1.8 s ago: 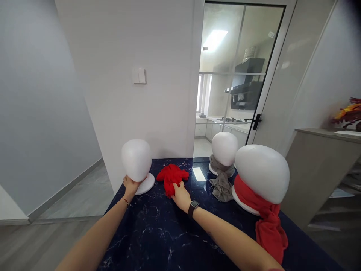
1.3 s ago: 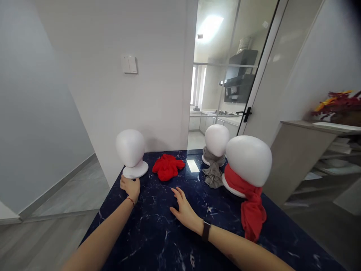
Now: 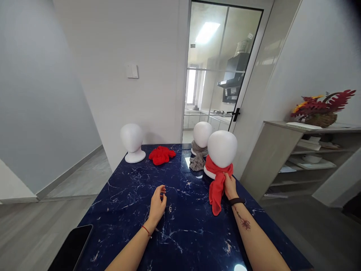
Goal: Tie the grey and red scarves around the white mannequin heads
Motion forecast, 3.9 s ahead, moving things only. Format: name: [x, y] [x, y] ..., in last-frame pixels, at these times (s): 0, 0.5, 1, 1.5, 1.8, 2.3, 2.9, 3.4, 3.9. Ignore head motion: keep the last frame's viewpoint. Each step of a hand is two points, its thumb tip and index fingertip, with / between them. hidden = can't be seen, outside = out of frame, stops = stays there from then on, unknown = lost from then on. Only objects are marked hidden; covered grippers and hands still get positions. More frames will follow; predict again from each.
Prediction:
white mannequin head: [221, 153] [183, 162] [161, 172] stops
coral red scarf: [218, 181] [186, 193] [171, 204] [173, 205] [172, 206] [173, 207] [173, 206] [172, 209] [163, 198]
left hand: [164, 194]/[166, 187] [165, 192]/[164, 180] [153, 189]/[149, 180] [153, 199]/[152, 199] [162, 200]/[159, 202] [163, 199]/[156, 207] [162, 201]/[157, 203] [154, 199]/[150, 201] [147, 196]/[146, 199]
right hand: [224, 172]/[223, 174] [190, 184]/[189, 188] [168, 196]/[168, 199] [172, 194]/[174, 203] [169, 198]/[171, 205] [170, 200]/[173, 207] [171, 196]/[173, 204] [181, 192]/[181, 199] [189, 184]/[188, 187]

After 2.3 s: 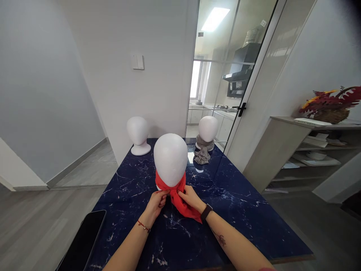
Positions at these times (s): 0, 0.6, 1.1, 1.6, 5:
coral red scarf: [179, 196] [179, 196] [178, 199] [170, 189] [135, 170]
left hand: [170, 190]/[164, 196] [169, 191]/[165, 193] [162, 189]/[158, 191] [155, 186]/[154, 189] [164, 185]/[157, 179]
right hand: [177, 191]/[180, 196] [178, 187]/[179, 194] [188, 183]/[188, 189] [195, 176]/[193, 179] [137, 152]/[132, 148]

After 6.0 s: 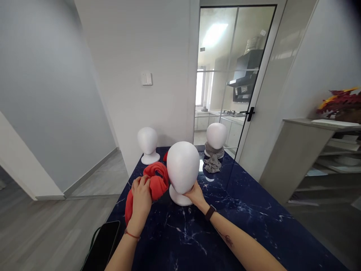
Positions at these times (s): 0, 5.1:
white mannequin head: [183, 172] [144, 160]
coral red scarf: [151, 184] [177, 176]
left hand: [148, 186]/[155, 180] [187, 193]/[187, 184]
right hand: [181, 191]/[189, 177] [218, 148]/[218, 149]

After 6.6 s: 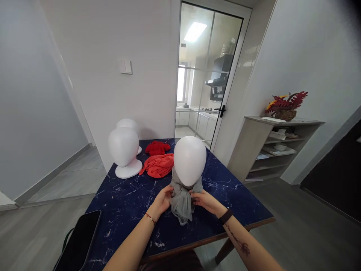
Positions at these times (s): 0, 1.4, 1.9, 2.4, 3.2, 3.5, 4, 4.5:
grey scarf: [182, 202] [200, 197] [185, 177] [201, 212] [226, 181] [180, 141] [260, 188] [205, 201]
left hand: [175, 188]/[176, 187] [174, 188]/[170, 178] [184, 198]/[182, 185] [183, 197]/[181, 186] [194, 194]/[179, 179] [194, 193]/[180, 181] [192, 193]/[182, 180] unknown
right hand: [191, 195]/[189, 192] [219, 180]/[220, 175] [186, 129]/[186, 125] [219, 181]/[214, 178] [217, 157]/[215, 158] [189, 105]/[186, 105] unknown

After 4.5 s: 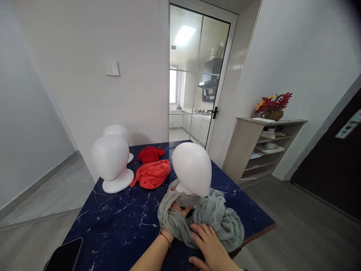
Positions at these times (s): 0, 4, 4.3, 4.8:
white mannequin head: [192, 172] [101, 226] [102, 211] [99, 201]
grey scarf: [204, 217] [164, 211] stops
right hand: [197, 250]/[189, 228] [114, 247]/[118, 237] [106, 240]/[119, 213] [101, 231]/[118, 201]

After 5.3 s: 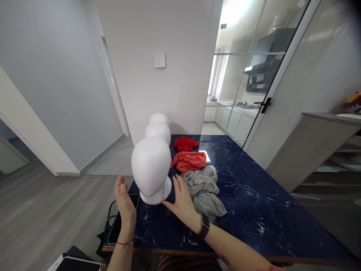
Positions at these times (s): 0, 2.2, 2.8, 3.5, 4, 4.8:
left hand: [125, 186]/[124, 175] [182, 175]/[181, 170] [185, 177]/[185, 172] [183, 177]/[183, 171] [185, 180]/[186, 174] [182, 180]/[183, 175]

